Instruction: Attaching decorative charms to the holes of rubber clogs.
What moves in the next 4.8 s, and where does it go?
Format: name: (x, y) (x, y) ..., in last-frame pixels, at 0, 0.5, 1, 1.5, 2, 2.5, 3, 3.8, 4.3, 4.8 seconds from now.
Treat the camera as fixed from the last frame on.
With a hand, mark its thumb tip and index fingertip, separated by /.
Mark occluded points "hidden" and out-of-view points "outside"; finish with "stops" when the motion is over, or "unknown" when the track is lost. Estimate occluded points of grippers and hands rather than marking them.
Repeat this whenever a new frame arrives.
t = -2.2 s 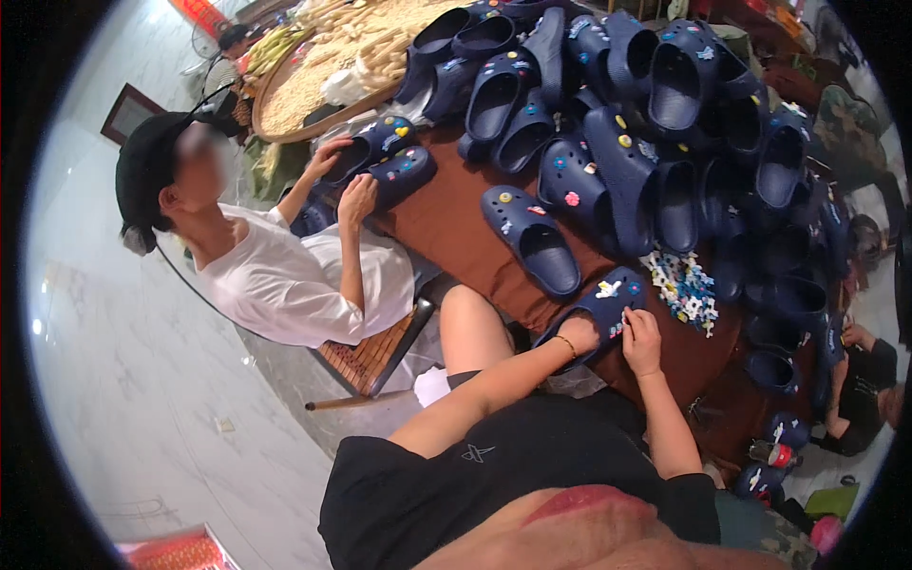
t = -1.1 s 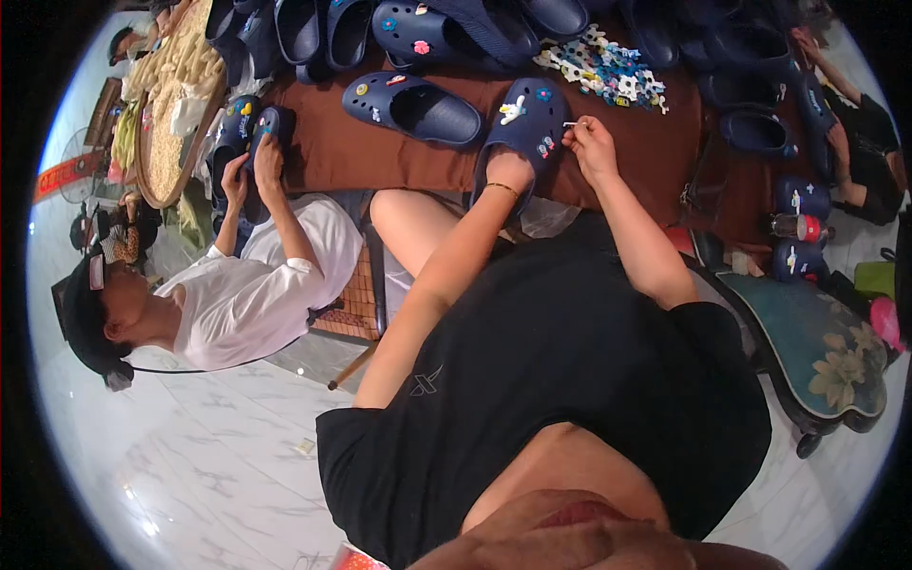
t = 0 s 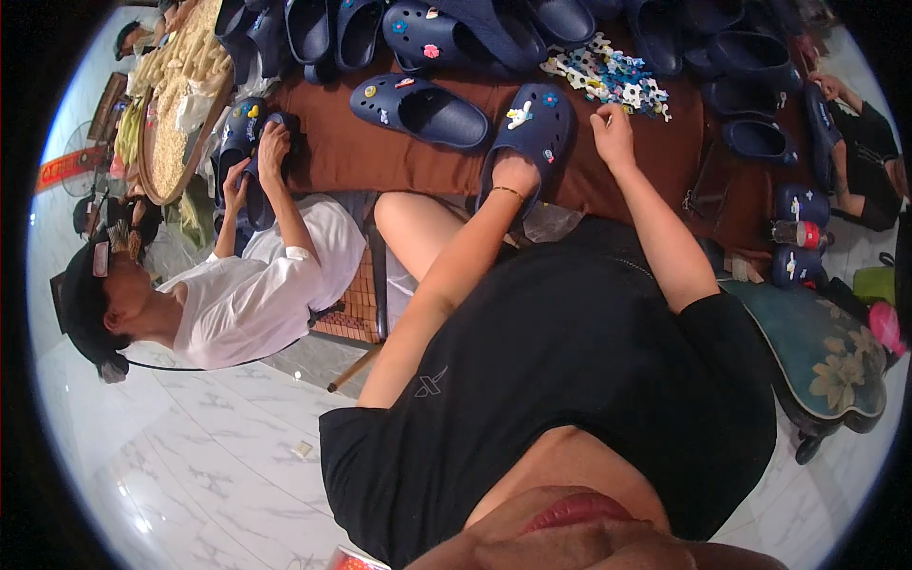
left hand: (530, 171)/(525, 175) (530, 169)/(526, 172) (534, 166)/(529, 173) (533, 169)/(528, 175) (543, 167)/(538, 170) (547, 168)/(544, 169) (541, 168)/(535, 173) (550, 173)/(547, 174) (543, 174)/(537, 175) (545, 163)/(536, 161)
right hand: (597, 118)/(602, 114) (555, 109)/(547, 97) (563, 122)/(566, 115) (560, 118)/(574, 107) (581, 134)/(585, 141) (583, 137)/(584, 140) (576, 141)/(579, 143) (585, 140)/(587, 143) (575, 139)/(579, 140) (578, 136)/(580, 139)

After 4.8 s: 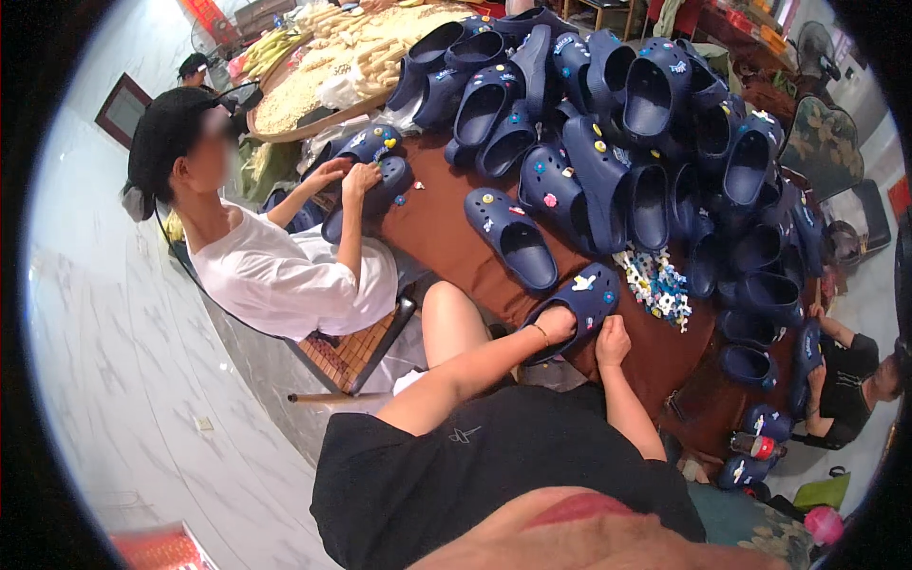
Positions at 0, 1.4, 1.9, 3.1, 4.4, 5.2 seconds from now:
navy clog with white airplane charm: (576, 306) (449, 234) (449, 233) (451, 246) stops
left hand: (574, 333)/(568, 328) (479, 246)/(467, 247) (489, 254)/(474, 255) stops

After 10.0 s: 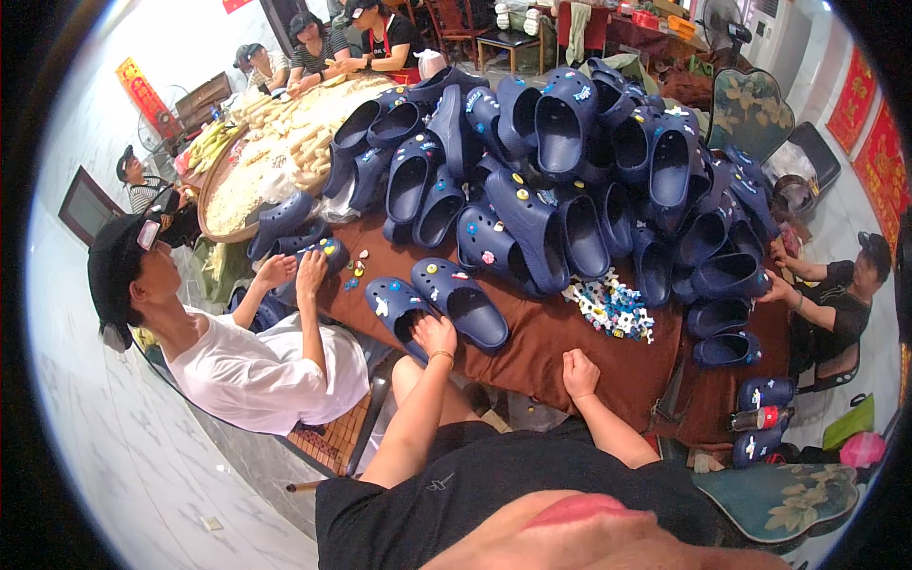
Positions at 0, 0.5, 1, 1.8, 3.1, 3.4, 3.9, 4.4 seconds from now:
black smartphone: (671, 396) (671, 396) (671, 396) (671, 396) hidden (680, 378) stops
left hand: (444, 321)/(435, 324) (443, 320)/(433, 324) (443, 321)/(433, 325) (442, 320)/(431, 324) (452, 312)/(425, 316) stops

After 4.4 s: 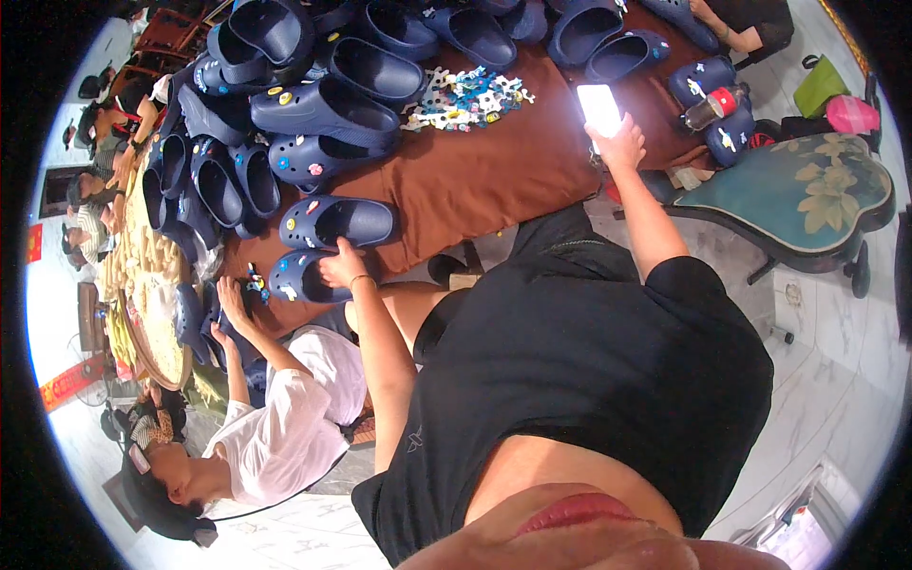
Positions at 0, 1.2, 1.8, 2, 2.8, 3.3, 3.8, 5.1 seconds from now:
navy clog with white airplane charm: (314, 276) (308, 278) (306, 280) (307, 282) (202, 204) (236, 240) (239, 238) (244, 242)
navy clog with round yellow and pink charms: (338, 222) (336, 220) (336, 228) (341, 235) (249, 180) (268, 191) stops
black smartphone: (601, 113) (622, 128) stops
left hand: (342, 239)/(332, 262) (347, 231)/(338, 251) (339, 242)/(338, 253) (338, 249)/(337, 261) (251, 199)/(220, 213) (287, 223)/(273, 231) (294, 232)/(282, 233) (384, 234)/(372, 230)
right hand: (589, 131)/(632, 117) (549, 132)/(551, 114) (528, 154)/(526, 139) (529, 156)/(529, 141) (528, 151)/(527, 136) (527, 153)/(526, 138) (528, 153)/(527, 139) (447, 82)/(444, 74)

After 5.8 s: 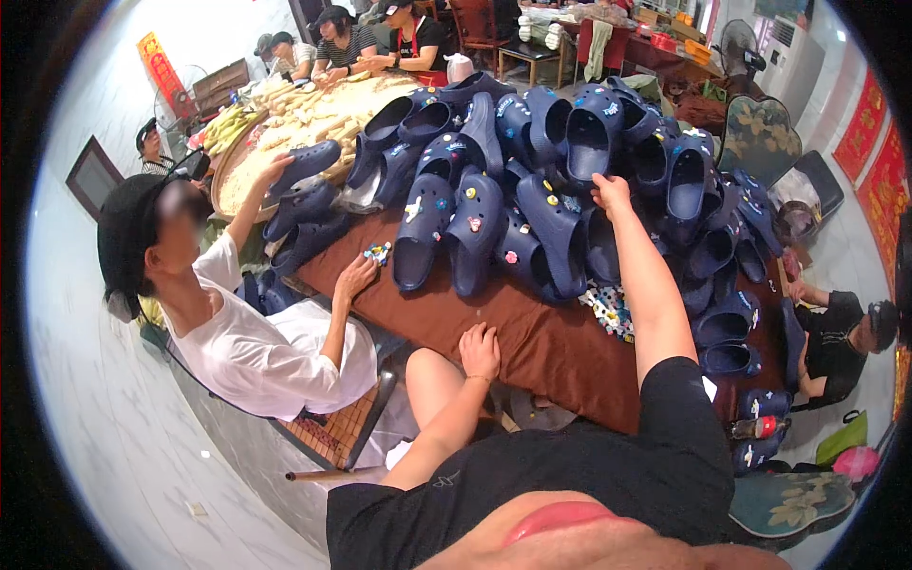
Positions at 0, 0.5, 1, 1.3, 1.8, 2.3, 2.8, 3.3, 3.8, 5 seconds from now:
navy clog with blue lettering charm: (594, 134) (648, 160) (559, 361) (550, 361) (539, 355) (535, 355) stops
left hand: (496, 339)/(494, 330) (497, 340)/(493, 331) (501, 335)/(495, 325) (541, 369)/(521, 332) (508, 345)/(533, 328) (518, 354)/(518, 349) stops
right hand: (593, 174)/(599, 180) (625, 239)/(623, 226) (598, 411)/(594, 403) (580, 407)/(582, 405) (633, 345)/(637, 340) (621, 326)/(630, 324) (600, 321)/(603, 323) (570, 325)/(574, 321) (579, 322)/(580, 318) (627, 332)/(633, 329)

